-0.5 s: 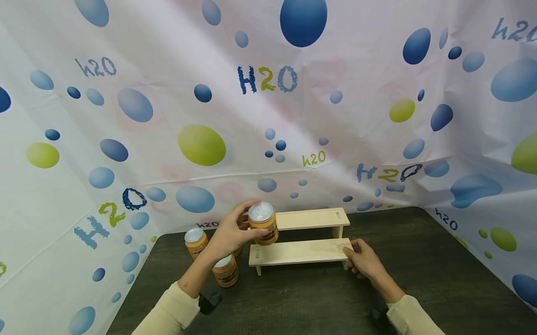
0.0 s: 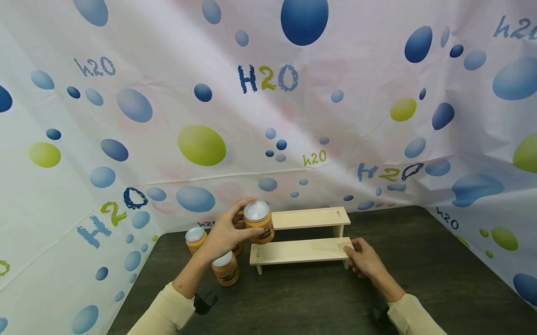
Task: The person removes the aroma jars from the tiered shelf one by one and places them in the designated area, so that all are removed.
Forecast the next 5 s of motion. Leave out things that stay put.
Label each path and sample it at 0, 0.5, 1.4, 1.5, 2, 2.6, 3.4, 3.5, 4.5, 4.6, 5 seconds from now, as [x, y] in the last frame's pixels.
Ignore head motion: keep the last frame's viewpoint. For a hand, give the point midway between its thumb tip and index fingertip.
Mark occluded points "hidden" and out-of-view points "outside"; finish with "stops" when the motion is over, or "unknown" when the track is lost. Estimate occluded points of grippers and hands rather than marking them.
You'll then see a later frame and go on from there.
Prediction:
orange aroma jar with silver lid: [259, 222] [252, 222] [236, 222] [234, 223] [223, 224] [215, 228] [204, 233] [203, 233] [193, 242] [191, 243] [186, 248]
left hand: [259, 215] [250, 214] [234, 215] [232, 216] [220, 216] [212, 220] [201, 224] [201, 225] [189, 233] [188, 234] [183, 240]

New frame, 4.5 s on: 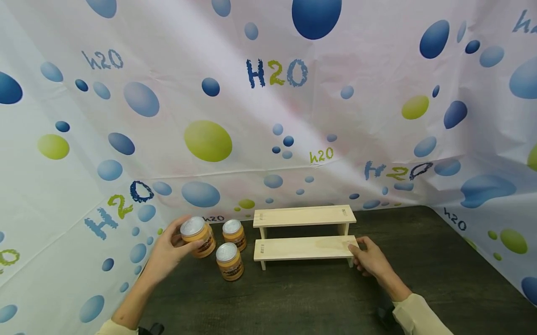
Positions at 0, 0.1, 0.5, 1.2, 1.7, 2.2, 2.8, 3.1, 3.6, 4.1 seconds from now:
orange aroma jar with silver lid: [198, 237] [196, 238] [191, 243] [187, 254] [187, 258] [186, 262] stops
left hand: [195, 229] [193, 230] [189, 235] [185, 245] [185, 250] [184, 253] [184, 256] stops

